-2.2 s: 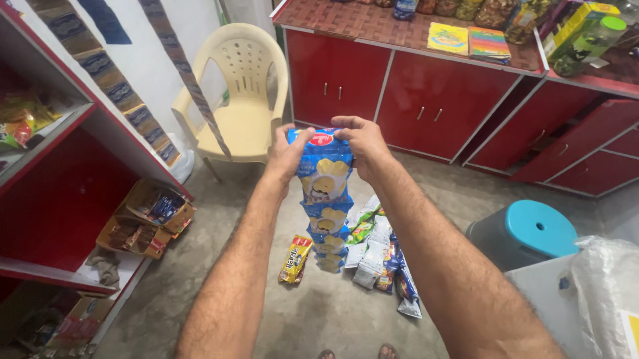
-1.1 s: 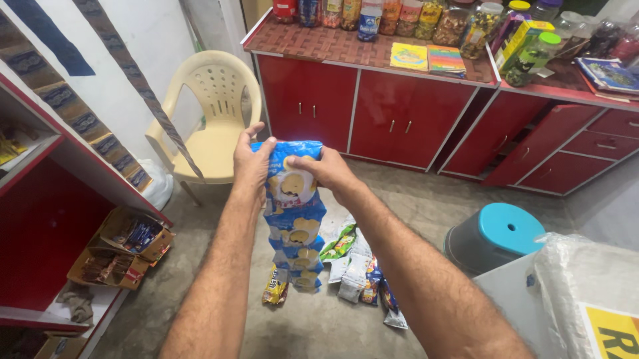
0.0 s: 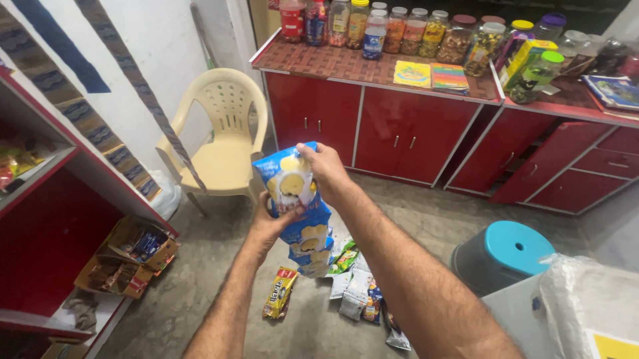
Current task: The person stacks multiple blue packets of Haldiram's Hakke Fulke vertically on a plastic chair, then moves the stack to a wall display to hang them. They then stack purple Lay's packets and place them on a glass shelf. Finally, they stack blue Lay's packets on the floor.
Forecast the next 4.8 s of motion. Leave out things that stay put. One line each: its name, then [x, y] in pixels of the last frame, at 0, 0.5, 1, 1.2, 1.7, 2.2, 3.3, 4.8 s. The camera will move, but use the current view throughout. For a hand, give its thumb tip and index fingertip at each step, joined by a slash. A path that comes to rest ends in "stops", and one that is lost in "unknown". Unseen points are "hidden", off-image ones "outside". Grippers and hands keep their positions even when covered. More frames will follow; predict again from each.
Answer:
strip of blue Haldiram's chip packets: [300, 209] [296, 222] [277, 214] [278, 213] [287, 218] [266, 194] [279, 233] [264, 199]
left hand: [303, 210]/[281, 191] [273, 166]/[249, 155] [252, 162]/[231, 151] [245, 166]/[224, 167] [258, 169]/[250, 167] [233, 151]/[204, 162] [247, 164]/[269, 186] [242, 158]/[257, 143]
right hand: [298, 145]/[296, 152] [300, 159]/[296, 168] [277, 213]/[285, 189] [270, 186]/[282, 166] [279, 152]/[282, 137] [264, 166]/[276, 170] [253, 217]/[251, 213] [265, 124]/[266, 133]

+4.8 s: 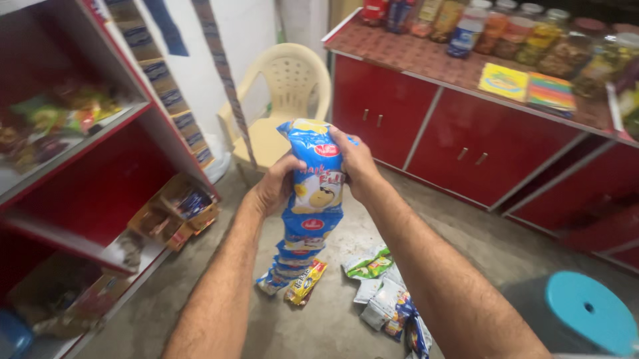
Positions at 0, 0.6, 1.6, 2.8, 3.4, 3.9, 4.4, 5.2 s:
strip of blue Haldiram's chip packets: [313, 204] [297, 177] [303, 193] [313, 188] [313, 177] [310, 166] [305, 192] [295, 149]
left hand: [304, 160]/[320, 146] [289, 128]/[272, 125] [288, 118]/[278, 121] [282, 112]/[288, 112] [290, 140]/[300, 138] [319, 197]/[314, 180] [319, 182]/[309, 161] [291, 68]/[272, 53]
right hand: [333, 129]/[331, 138] [301, 142]/[317, 111] [297, 138]/[299, 123] [304, 135]/[304, 130] [308, 113]/[307, 111] [307, 93]/[310, 87] [342, 101]/[320, 116] [298, 173]/[296, 154]

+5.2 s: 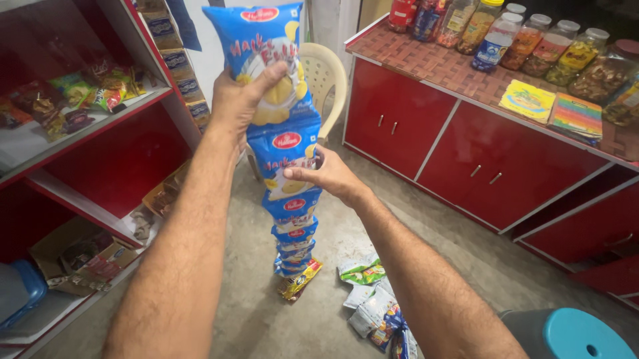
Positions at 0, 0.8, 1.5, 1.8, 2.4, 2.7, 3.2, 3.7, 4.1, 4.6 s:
strip of blue Haldiram's chip packets: [287, 150] [301, 189] [310, 159] [310, 164] [304, 185] [298, 174] [300, 171] [301, 185] [305, 158] [312, 162]
left hand: [282, 70]/[270, 55] [256, 105]/[284, 124] [317, 185]/[315, 164] [319, 183]/[313, 163] [300, 133]/[296, 126] [285, 100]/[283, 99] [289, 74]/[296, 90] [265, 99]/[302, 123] [259, 128]/[302, 142] [314, 135]/[317, 120]
right hand: [288, 174]/[291, 155] [295, 141]/[295, 130] [312, 73]/[323, 68] [330, 77]/[332, 80] [340, 102]/[333, 114] [322, 137]/[307, 153] [295, 195]/[292, 173] [295, 127]/[296, 119] [314, 45]/[315, 49] [358, 55]/[318, 74]

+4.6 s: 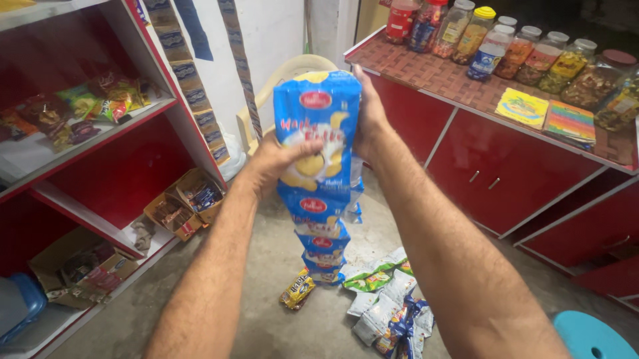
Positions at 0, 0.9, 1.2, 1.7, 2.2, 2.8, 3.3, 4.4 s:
strip of blue Haldiram's chip packets: [316, 172] [298, 175] [300, 193] [308, 149] [310, 159] [295, 150] [290, 176] [307, 163]
left hand: [319, 145]/[320, 130] [280, 79]/[279, 89] [262, 95]/[292, 104] [260, 114]/[301, 121] [314, 154]/[315, 133] [288, 78]/[291, 73] [255, 73]/[284, 85] [249, 138]/[303, 159]
right hand: [360, 67]/[321, 85] [299, 196]/[294, 177] [291, 169]/[289, 152] [312, 59]/[311, 60] [340, 67]/[324, 80] [322, 133]/[299, 138] [286, 165]/[282, 151] [295, 123]/[298, 114]

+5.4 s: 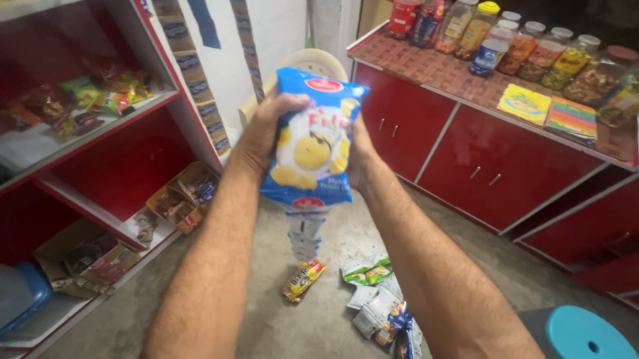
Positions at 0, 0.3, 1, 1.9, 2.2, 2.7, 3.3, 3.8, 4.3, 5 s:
strip of blue Haldiram's chip packets: [312, 160] [322, 172] [299, 162] [309, 167] [306, 130] [294, 64] [295, 25] [292, 3] outside outside
left hand: [301, 99]/[317, 79] [268, 102]/[312, 117] [267, 68]/[298, 80] [274, 75]/[293, 84] [266, 44]/[297, 63] outside outside outside outside outside
right hand: [355, 100]/[305, 116] [352, 70]/[323, 71] [333, 73]/[293, 93] [340, 71]/[309, 86] [316, 67]/[327, 45] [297, 9]/outside outside outside outside outside

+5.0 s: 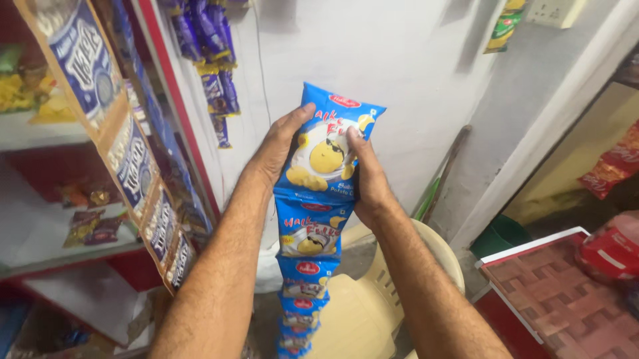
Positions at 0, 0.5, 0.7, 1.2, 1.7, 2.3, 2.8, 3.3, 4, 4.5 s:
strip of blue Haldiram's chip packets: [316, 211] [294, 185] [290, 178] [287, 163] [314, 156] [327, 157] [327, 161] [326, 160] [288, 187] [273, 187]
left hand: [309, 108]/[327, 116] [288, 91]/[307, 98] [282, 84]/[304, 94] [281, 70]/[302, 82] [308, 67]/[320, 75] [324, 84]/[328, 84] [311, 87]/[319, 94] [299, 73]/[327, 98] [281, 104]/[272, 90] [226, 102]/[258, 122]
right hand: [355, 130]/[332, 131] [328, 110]/[321, 105] [321, 102]/[316, 98] [320, 88]/[317, 89] [349, 83]/[324, 90] [367, 77]/[333, 94] [352, 92]/[332, 102] [344, 119]/[333, 103] [325, 91]/[291, 114] [286, 142]/[274, 124]

